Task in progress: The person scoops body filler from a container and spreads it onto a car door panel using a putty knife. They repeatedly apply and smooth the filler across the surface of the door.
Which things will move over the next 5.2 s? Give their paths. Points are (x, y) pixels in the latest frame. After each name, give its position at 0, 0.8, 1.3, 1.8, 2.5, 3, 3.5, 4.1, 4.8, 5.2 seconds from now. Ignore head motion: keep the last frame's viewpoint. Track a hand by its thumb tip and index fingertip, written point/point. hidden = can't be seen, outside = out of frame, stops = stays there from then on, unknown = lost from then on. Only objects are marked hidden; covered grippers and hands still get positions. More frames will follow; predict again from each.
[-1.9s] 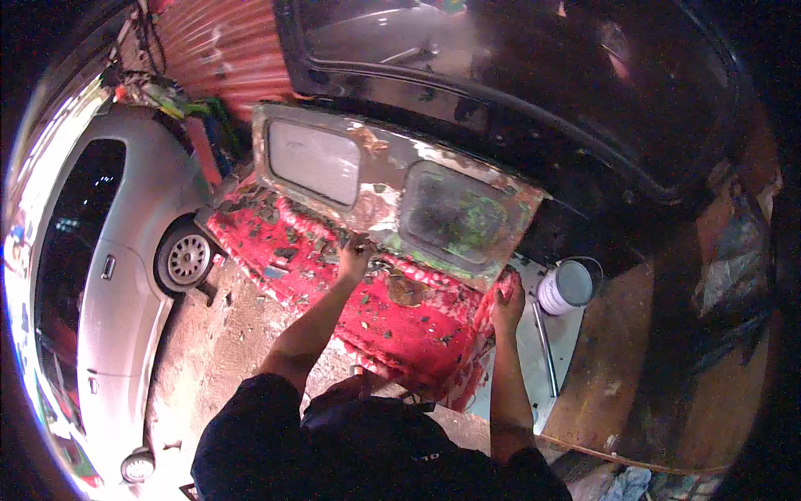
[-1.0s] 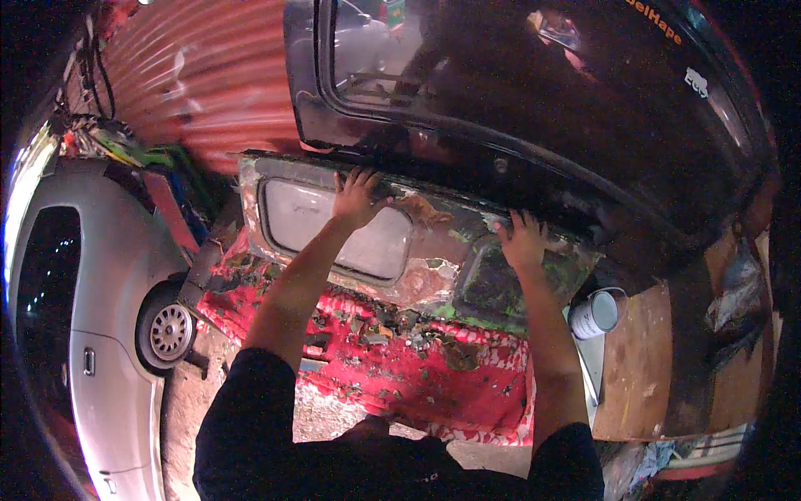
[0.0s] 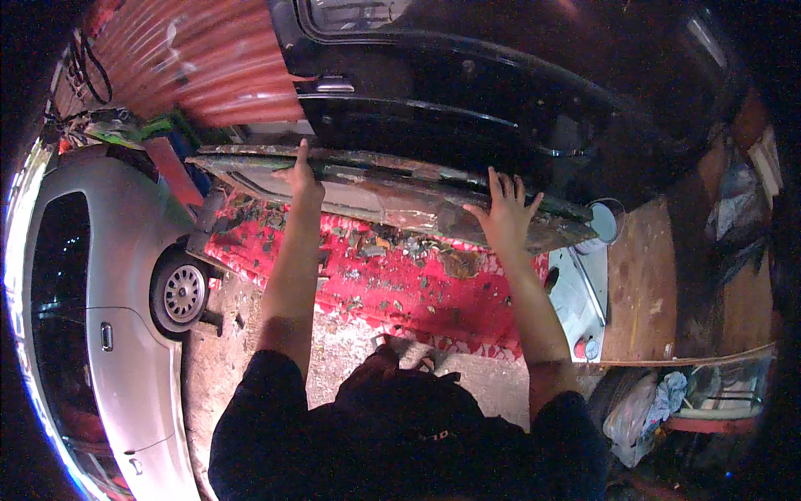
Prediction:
worn car door panel with two windows: (403, 198) (387, 243) (385, 265) (386, 260) stops
left hand: (304, 142)/(280, 165) (288, 222)/(259, 234) (295, 280)/(303, 275) (301, 286)/(309, 282) (304, 275)/(317, 271) (320, 290)/(316, 289) (352, 306)/(340, 282) (352, 312)/(340, 283) (369, 313)/(361, 284) (388, 308)/(390, 281)
right hand: (469, 206)/(493, 170) (450, 290)/(473, 260) (444, 335)/(453, 314) (437, 339)/(444, 314) (437, 329)/(443, 307) (433, 330)/(441, 307) (429, 330)/(451, 306) (429, 338)/(448, 308) (411, 324)/(426, 294) (399, 308)/(410, 278)

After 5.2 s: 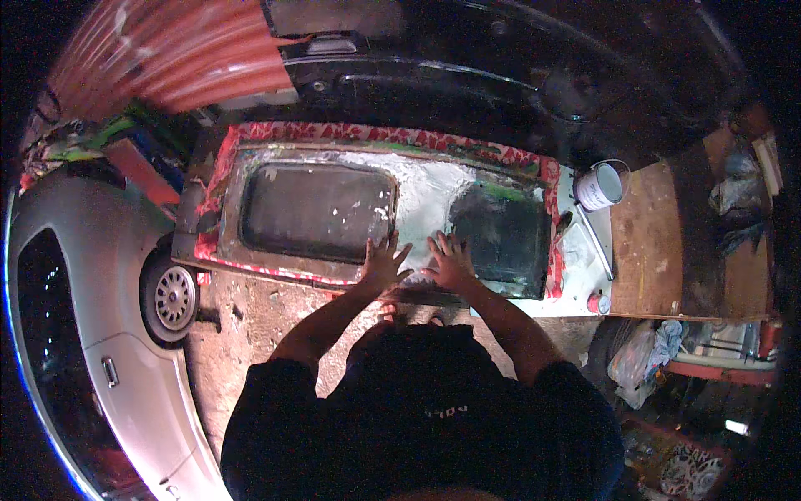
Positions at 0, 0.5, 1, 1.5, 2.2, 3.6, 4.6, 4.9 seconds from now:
small red can of body filler: (596, 303) (596, 303) (596, 303) (592, 303) (583, 297) (567, 288) (575, 279) (560, 274)
small round metal lid: (605, 303) (605, 303) (605, 303) (605, 300) (595, 294) stops
left hand: (411, 273)/(410, 243) (414, 268)/(409, 240) (454, 253)/(456, 237) (544, 270)/(546, 259) (545, 274)/(545, 264) (546, 284)/(550, 270) (569, 292)/(574, 262) (555, 289)/(556, 261)
right hand: (424, 272)/(432, 239) (433, 265)/(448, 236) (535, 272)/(548, 261) (594, 303)/(605, 296) (581, 299)/(592, 290) (578, 299)/(592, 283) (575, 293)/(580, 275) (566, 287)/(569, 268)

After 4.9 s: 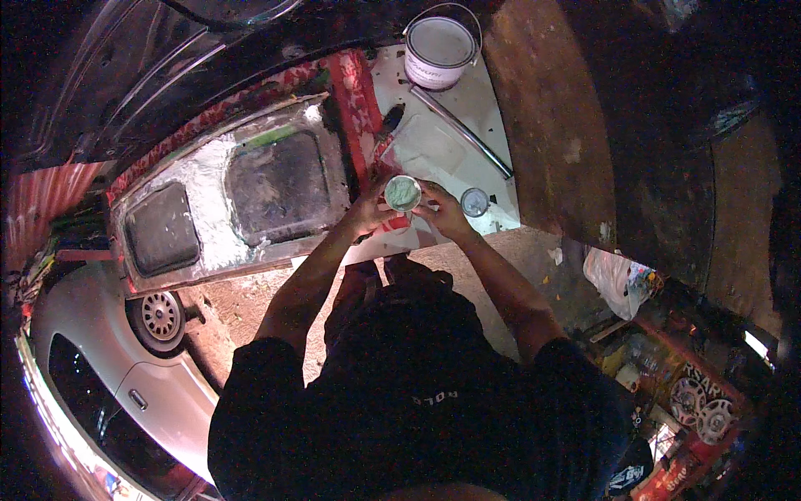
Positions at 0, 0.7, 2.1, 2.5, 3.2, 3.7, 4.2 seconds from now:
small red can of body filler: (402, 194) (354, 193) (338, 197) (339, 192) (340, 191) (348, 198) (348, 198)
small translucent putty spreader: hidden (417, 167) (349, 194) (347, 191) (347, 190) (349, 200) (359, 200)
left hand: (400, 216)/(395, 177) (365, 213)/(341, 176) (351, 224)/(337, 170) (348, 218)/(334, 165) (351, 222)/(337, 164) (356, 225)/(342, 170) (356, 232)/(338, 172)
right hand: (414, 211)/(416, 182) (415, 177)/(426, 150) (356, 200)/(347, 183) (353, 200)/(346, 184) (356, 198)/(347, 184) (358, 215)/(346, 200) (367, 211)/(359, 184)

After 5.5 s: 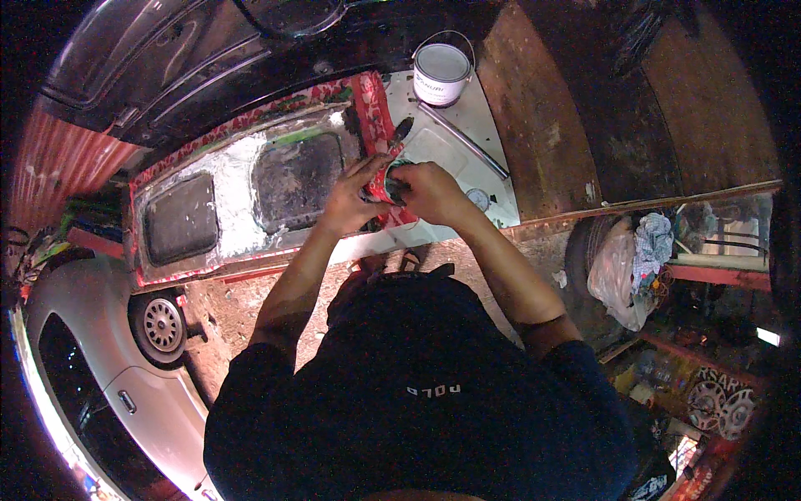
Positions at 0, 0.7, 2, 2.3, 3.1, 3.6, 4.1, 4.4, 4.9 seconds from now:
small red can of body filler: (388, 183) (402, 194) (381, 166) (384, 158) (384, 155) (378, 161) (379, 163) (382, 166) (393, 172)
small translucent putty spreader: (397, 182) (414, 192) (416, 149) (402, 148) (394, 152) (384, 158) (386, 163) (391, 165) (414, 163)
left hand: (391, 210)/(389, 156) (411, 222)/(402, 172) (394, 197)/(373, 147) (397, 185)/(375, 138) (393, 183)/(372, 138) (391, 187)/(370, 143) (388, 191)/(371, 145) (394, 192)/(378, 145) (401, 199)/(382, 153)
right hand: (404, 193)/(398, 184) (418, 205)/(410, 200) (421, 157)/(423, 141) (407, 159)/(408, 137) (398, 159)/(397, 144) (383, 164)/(380, 153) (386, 173)/(381, 166) (396, 181)/(387, 173) (423, 167)/(414, 155)

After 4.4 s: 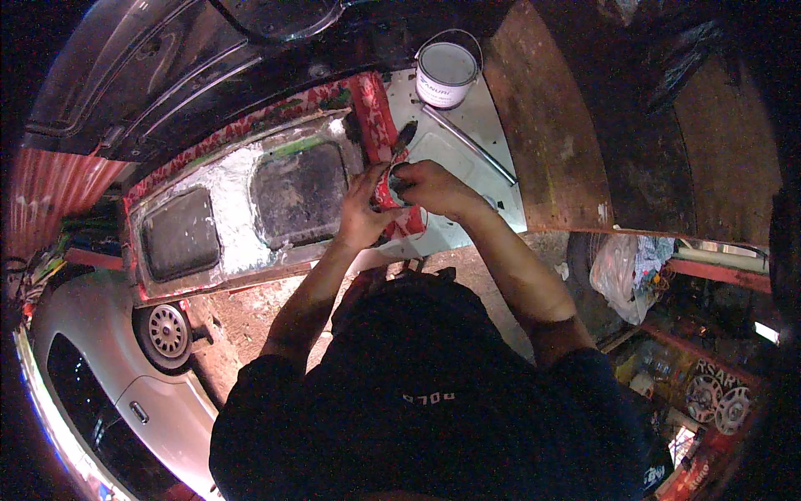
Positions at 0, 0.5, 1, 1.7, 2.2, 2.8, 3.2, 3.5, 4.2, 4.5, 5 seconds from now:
small red can of body filler: (390, 187) (402, 192) (416, 195) (440, 206) stops
small translucent putty spreader: (399, 183) (423, 181) (454, 184) (470, 210) (468, 213) (466, 209) (465, 175) (463, 174) (453, 143) (407, 150) (309, 160)
clear plastic mixing tray: (442, 152) (442, 152) (442, 152) (442, 152) (442, 152) (442, 152) (438, 158) (440, 155) (417, 141) (368, 162) (228, 230)
left hand: (403, 210)/(385, 163) (410, 218)/(390, 170) (426, 219)/(404, 178) (445, 225)/(439, 196) (440, 231)/(433, 200) (405, 213)/(400, 194) (400, 183)/(393, 169) (405, 180)/(398, 163) (386, 176)/(394, 163) (351, 187)/(367, 176) (274, 216)/(286, 191)
right hand: (405, 200)/(394, 191) (433, 186)/(423, 171) (462, 189)/(459, 176) (476, 213)/(476, 203) (473, 218)/(473, 208) (471, 215)/(473, 206) (468, 182)/(470, 181) (463, 184)/(465, 181) (459, 152)/(461, 144) (411, 157)/(415, 147) (311, 173)/(314, 155)

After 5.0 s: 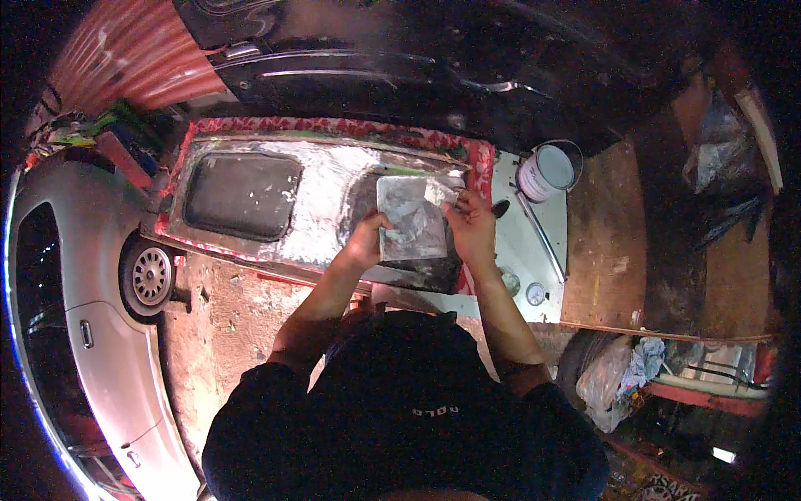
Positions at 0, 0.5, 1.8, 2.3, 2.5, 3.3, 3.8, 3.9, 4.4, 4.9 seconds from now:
small translucent putty spreader: (439, 194) (385, 198) (387, 198) (364, 200) (362, 201) (378, 215) (399, 234) stops
clear plastic mixing tray: (413, 218) (367, 213) (330, 211) (325, 214) (326, 215) (358, 231) (385, 244) (392, 243) (392, 234) (392, 234)
left hand: (391, 226)/(408, 210) (359, 218)/(385, 203) (327, 214)/(352, 186) (323, 213)/(347, 195) (323, 206)/(348, 193) (338, 206)/(366, 212) (366, 210)/(366, 204) (374, 211)/(371, 208) (375, 198)/(377, 191) (406, 207)/(406, 200)
right hand: (444, 206)/(451, 193) (396, 208)/(397, 195) (392, 203)/(398, 194) (370, 205)/(376, 192) (368, 205)/(374, 191) (391, 224)/(403, 212) (425, 238)/(424, 237) (428, 243)/(431, 238) (493, 241)/(492, 246) (485, 208)/(492, 223)

